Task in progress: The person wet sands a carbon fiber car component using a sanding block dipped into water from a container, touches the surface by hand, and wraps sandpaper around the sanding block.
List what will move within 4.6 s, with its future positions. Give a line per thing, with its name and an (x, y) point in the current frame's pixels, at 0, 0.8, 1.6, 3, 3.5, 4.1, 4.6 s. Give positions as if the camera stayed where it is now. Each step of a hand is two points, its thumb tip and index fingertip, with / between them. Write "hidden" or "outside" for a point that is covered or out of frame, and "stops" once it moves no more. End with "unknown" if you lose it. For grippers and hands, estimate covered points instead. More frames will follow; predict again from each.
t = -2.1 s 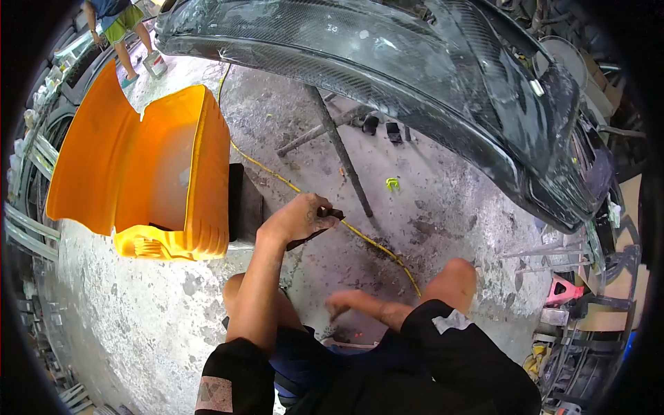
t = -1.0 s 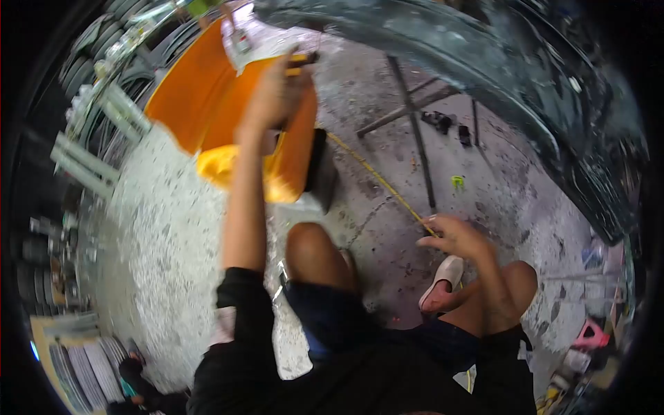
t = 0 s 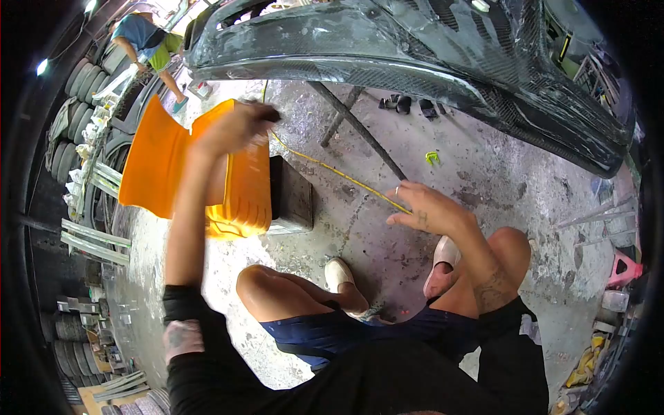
sanding block wrapped in dark sandpaper: (264, 114) (366, 74) (361, 66) (401, 87) (354, 62) (338, 58) (414, 110)
left hand: (271, 125)/(277, 118) (379, 78)/(356, 45) (383, 72)/(369, 39) (415, 102)/(398, 69) (366, 48)/(343, 32) (402, 80)/(390, 55) (423, 109)/(418, 98)
right hand: (392, 220)/(391, 195) (454, 101)/(427, 62) (454, 104)/(428, 69) (367, 17)/outside (363, 15)/outside (366, 15)/outside (364, 10)/outside

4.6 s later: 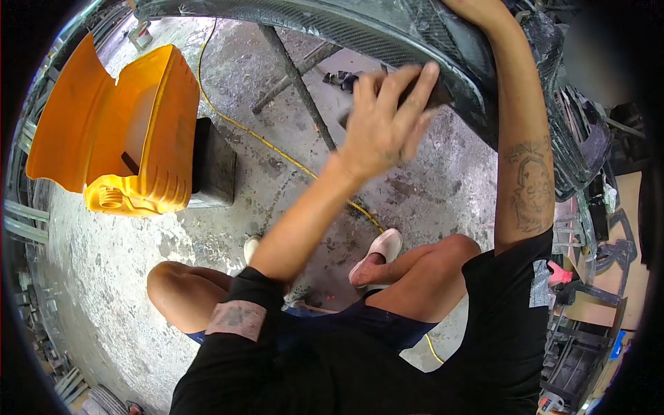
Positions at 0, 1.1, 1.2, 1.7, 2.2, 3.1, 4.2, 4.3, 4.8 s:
sanding block wrapped in dark sandpaper: (415, 93) (350, 14) (297, 7) (391, 87) (316, 10) (332, 26) outside (179, 26) (72, 230)
left hand: (424, 95)/(426, 82) (375, 34)/outside outside (393, 78)/(385, 35) (367, 20)/outside (351, 39)/outside outside outside (66, 215)/(56, 202)

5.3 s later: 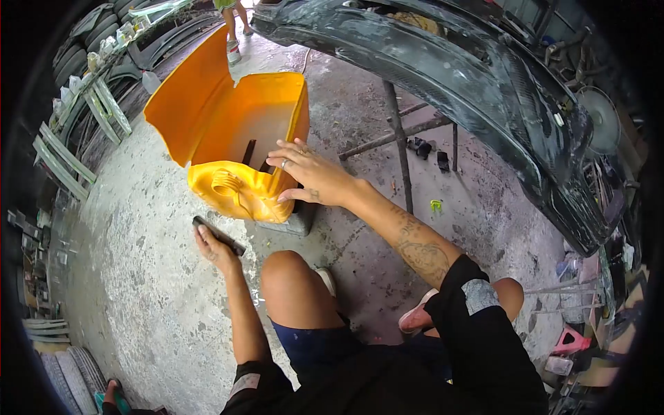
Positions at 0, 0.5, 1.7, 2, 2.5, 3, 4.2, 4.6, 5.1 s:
sanding block wrapped in dark sandpaper: (219, 236) (213, 206) (268, 112) (290, 111) (350, 112) (406, 218) (419, 223) (411, 232) (426, 226)
left hand: (201, 227)/(199, 222) (196, 198)/(188, 199) (277, 113)/(274, 114) (266, 137)/(265, 134) (353, 129)/(356, 118) (399, 199)/(409, 198) (417, 212)/(409, 200) (421, 227)/(410, 209) (434, 228)/(427, 202)
right hand: (279, 199)/(273, 162) (242, 205)/(250, 188) (417, 244)/(416, 221) (435, 246)/(435, 226) (408, 243)/(408, 226) (417, 223)/(408, 226) (429, 215)/(428, 216) (427, 223)/(419, 223) (434, 220)/(427, 219)

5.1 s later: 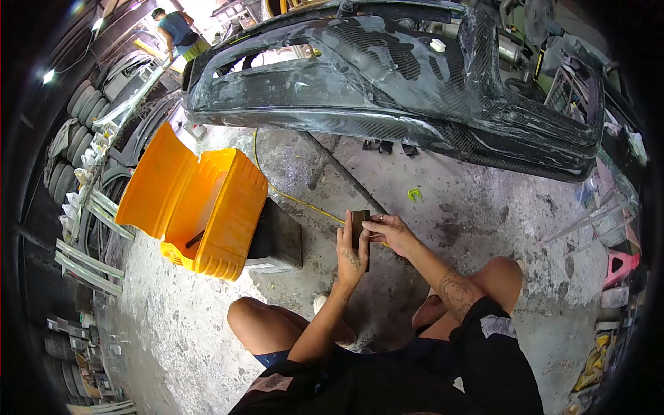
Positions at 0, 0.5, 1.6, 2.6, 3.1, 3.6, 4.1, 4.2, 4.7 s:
sanding block wrapped in dark sandpaper: (360, 232) (199, 186) (307, 220) (286, 137) (244, 128) (232, 100) (268, 121) (231, 121) (296, 128)
left hand: (366, 232)/(347, 211) (199, 180)/(183, 169) (306, 228)/(308, 218) (296, 142)/(269, 127) (246, 113)/(216, 101) (236, 103)/(213, 92) (277, 126)/(249, 109) (246, 113)/(219, 101) (293, 132)/(268, 113)
right hand: (367, 223)/(365, 223) (355, 234)/(355, 223) (303, 39)/(306, 12) (312, 52)/(300, 24) (311, 55)/(299, 27) (309, 41)/(295, 17) (309, 50)/(293, 24) (311, 51)/(293, 27) (319, 42)/(299, 18)

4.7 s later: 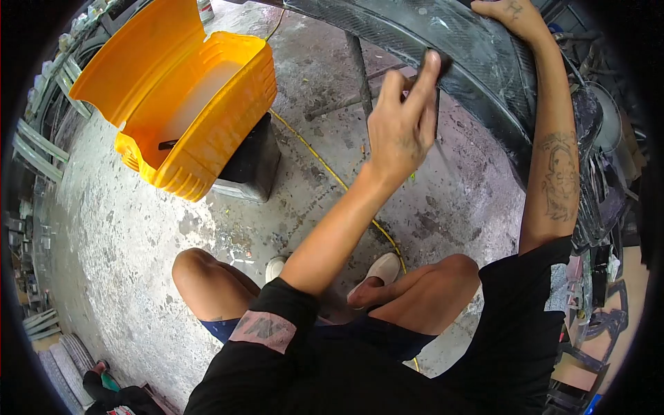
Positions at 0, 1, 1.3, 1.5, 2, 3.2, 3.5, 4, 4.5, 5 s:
sanding block wrapped in dark sandpaper: (438, 75) (460, 73) (440, 46) (430, 46) (407, 45) (316, 10) (294, 1) (285, 1) (377, 37) (271, 53)
left hand: (418, 73)/(423, 32) (440, 63)/(453, 20) (444, 92)/(474, 57) (420, 31)/outside (410, 59)/(412, 16) (335, 19)/outside (315, 13)/outside outside (369, 39)/outside outside

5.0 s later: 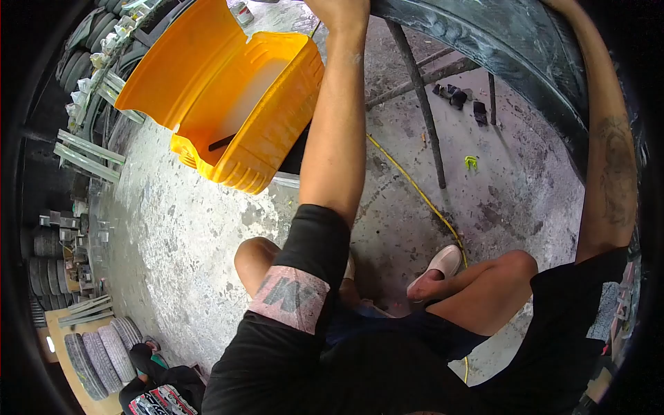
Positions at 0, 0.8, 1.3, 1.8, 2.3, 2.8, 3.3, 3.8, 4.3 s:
sanding block wrapped in dark sandpaper: (313, 47) (254, 76) (252, 65) (378, 145) (418, 23) (388, 23) (402, 32) (394, 20) (384, 81)
left hand: outside (260, 82)/(260, 73) (251, 72)/(258, 61) (371, 149)/(376, 127) (411, 25)/outside (398, 4)/outside (408, 35)/outside (403, 27)/outside (398, 81)/(357, 50)

